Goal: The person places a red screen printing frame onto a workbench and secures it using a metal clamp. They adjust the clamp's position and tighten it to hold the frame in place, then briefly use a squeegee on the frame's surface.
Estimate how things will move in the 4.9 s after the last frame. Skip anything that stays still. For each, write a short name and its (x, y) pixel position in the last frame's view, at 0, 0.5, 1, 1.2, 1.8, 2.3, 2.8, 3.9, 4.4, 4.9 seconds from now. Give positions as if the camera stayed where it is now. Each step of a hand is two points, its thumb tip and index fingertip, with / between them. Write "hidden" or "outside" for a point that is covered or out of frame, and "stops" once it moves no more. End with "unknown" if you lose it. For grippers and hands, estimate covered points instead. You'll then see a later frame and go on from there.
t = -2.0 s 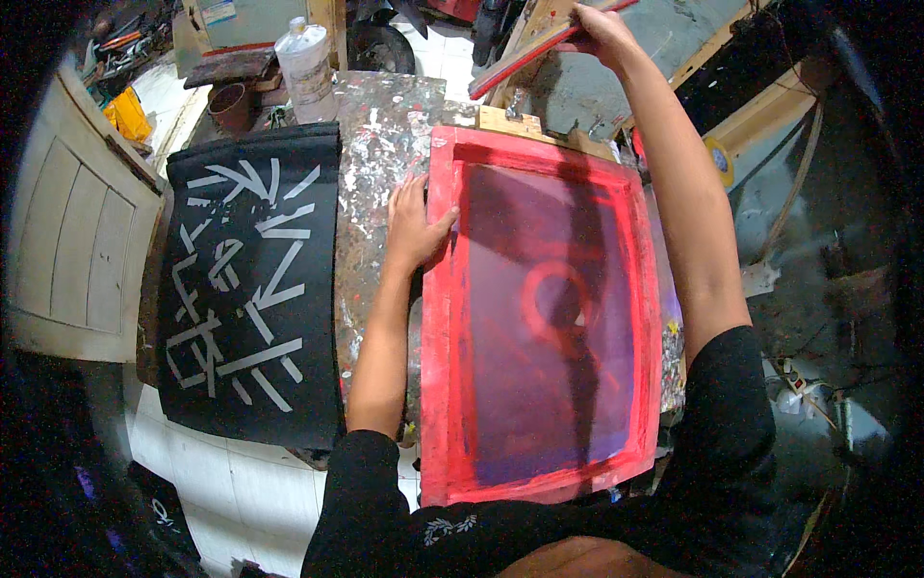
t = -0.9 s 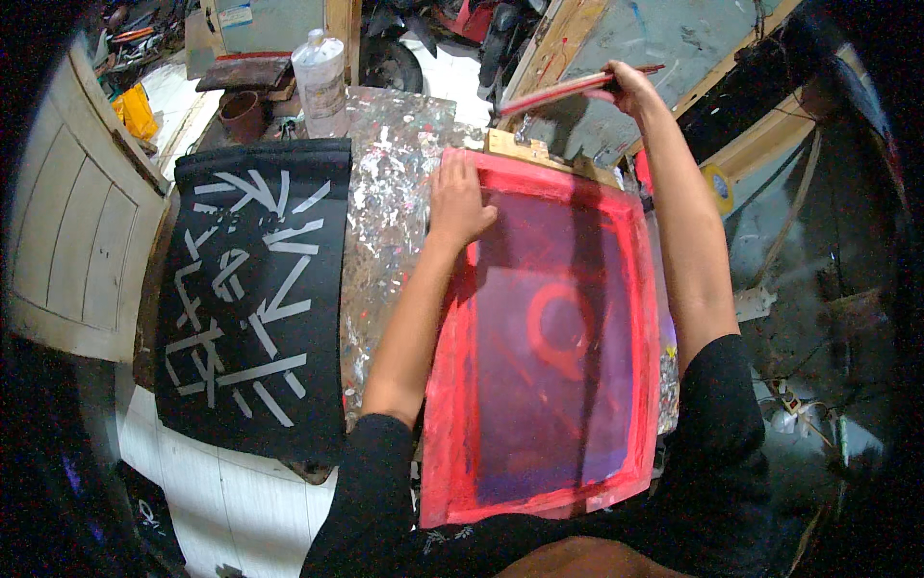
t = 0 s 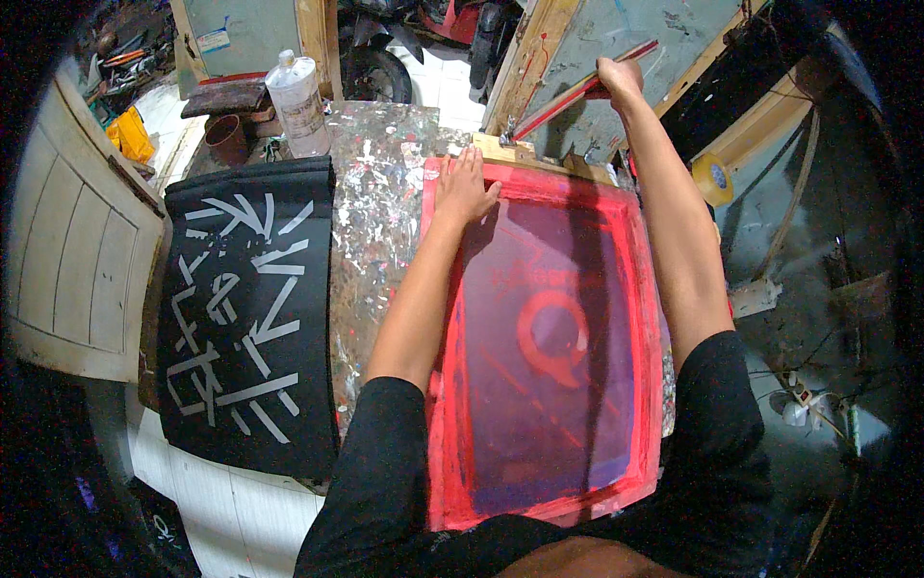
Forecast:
wooden squeegee with red blade: (580, 90) (572, 75) (659, 96) (642, 110) (652, 118) (525, 91) (386, 150) (377, 153) (377, 154) (370, 168)
left hand: (499, 185)/(474, 149) (496, 185)/(474, 149) (496, 185)/(474, 150) (493, 186)/(472, 149) (488, 186)/(469, 148) (514, 180)/(479, 96) (408, 195)/(337, 171) (407, 191)/(342, 169) (408, 192)/(342, 170) (486, 152)/(456, 121)
right hand: (598, 59)/(601, 67) (586, 40)/(587, 53) (668, 75)/(675, 83) (669, 83)/(666, 89) (661, 90)/(670, 98) (560, 67)/(541, 72) (512, 126)/(504, 123) (537, 111)/(527, 112) (522, 117)/(514, 119) (574, 121)/(578, 119)

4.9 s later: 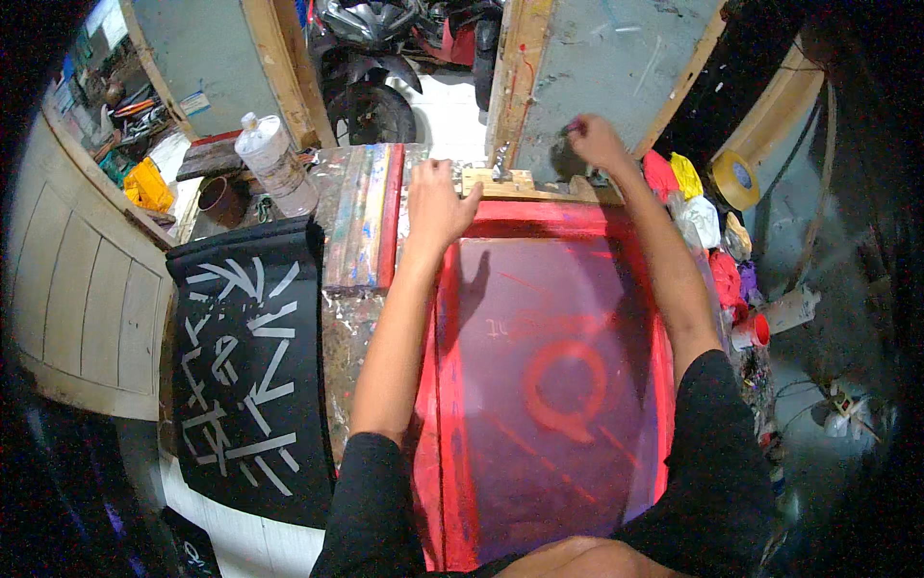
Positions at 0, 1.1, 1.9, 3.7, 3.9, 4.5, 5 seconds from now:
notched wooden board: (534, 189) (558, 189) (531, 193) (555, 191) (555, 190) (649, 239) (716, 474)
left hand: (475, 189)/(440, 159) (512, 183)/(453, 170) (516, 182)/(460, 173) (503, 165)/(460, 183) (495, 164)/(456, 180) (506, 172)/(495, 191) (725, 438)/(716, 407)
right hand: (575, 138)/(580, 135) (609, 175)/(604, 174) (596, 159)/(607, 169) (599, 155)/(587, 159) (603, 156)/(602, 165) (676, 217)/(680, 210) (752, 514)/(750, 502)

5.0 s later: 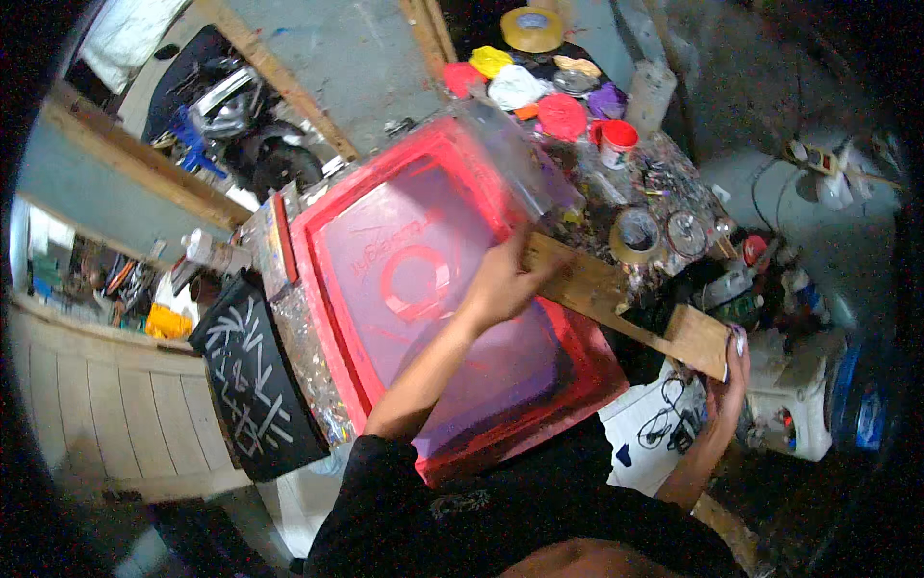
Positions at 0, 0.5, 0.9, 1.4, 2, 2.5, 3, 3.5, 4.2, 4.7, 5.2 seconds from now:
notched wooden board: (624, 303) (680, 317) (721, 206) (693, 190) (733, 250) (656, 443) (645, 404) (639, 397) (659, 382) stops
small loose metal hardware: (658, 178) (658, 178) (658, 178) (660, 183) (674, 196) (725, 341) (655, 408) (616, 428) (638, 404) (632, 404) hidden
left hand: (556, 258)/(538, 234) (620, 262)/(601, 222) (656, 190)/(649, 151) (651, 196)/(648, 173) (660, 202)/(673, 178) (708, 343)/(725, 328) (644, 410)/(659, 401) (622, 422)/(637, 416) (598, 427)/(609, 410) (593, 433)/(602, 415) (608, 436)/(614, 419)
right hand: (736, 338)/(737, 324) (755, 377)/(748, 365) (776, 270)/(770, 273) (748, 238)/(745, 246) (768, 335)/(762, 334) (658, 486)/(648, 488) (633, 437)/(621, 438) (618, 425)/(606, 423) (637, 403)/(631, 401) (628, 393)/(622, 398) (624, 403)/(627, 400)

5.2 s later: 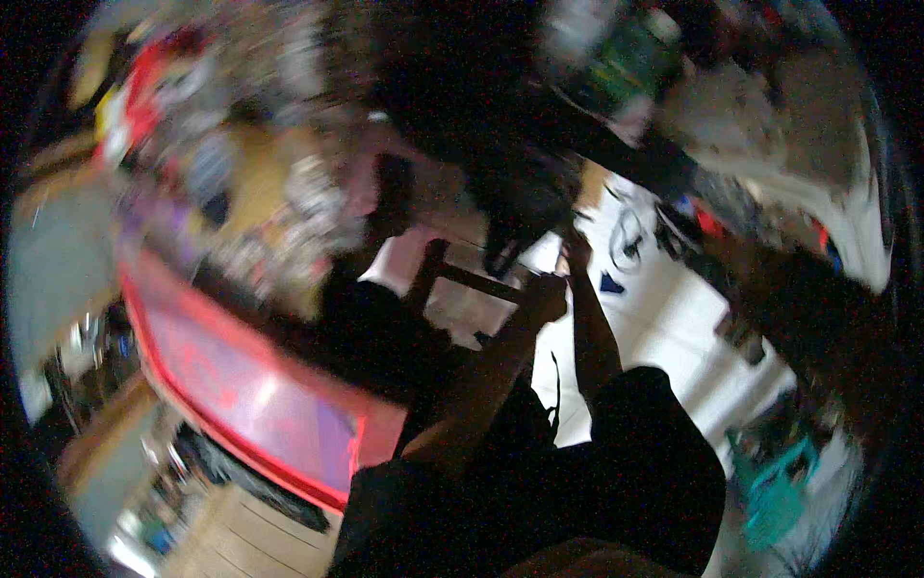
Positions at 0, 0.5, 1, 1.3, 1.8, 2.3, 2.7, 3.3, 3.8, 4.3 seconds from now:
red screen printing frame: (253, 390) (253, 390) (253, 390) (253, 390) (253, 390) (253, 390) (220, 362) (215, 353) (208, 353) (205, 346)
metal hinge clamp: hidden hidden (134, 304) (144, 284) (135, 313) (139, 310) (136, 325) (136, 321) (134, 303) (135, 313)
metal hinge clamp: (121, 242) (121, 242) (121, 242) (129, 222) (123, 222) (125, 235) (127, 230) (133, 219) (124, 224) (124, 217)
left hand: (562, 304)/(557, 278) (564, 501)/(578, 447) (137, 313)/(136, 313) (142, 291)/(145, 292) (139, 319)/(138, 317) (147, 323)/(148, 319) (146, 337)/(147, 335) (144, 324)/(141, 331) (134, 303)/(138, 309) (134, 310)/(141, 310)
right hand: (570, 231)/(574, 224) (580, 260)/(573, 249) (110, 320)/(103, 301) (120, 227)/(115, 214) (125, 226)/(121, 216) (125, 236)/(126, 227) (129, 233)/(130, 217) (131, 227)/(131, 212) (121, 235)/(123, 216) (123, 231)/(125, 211)

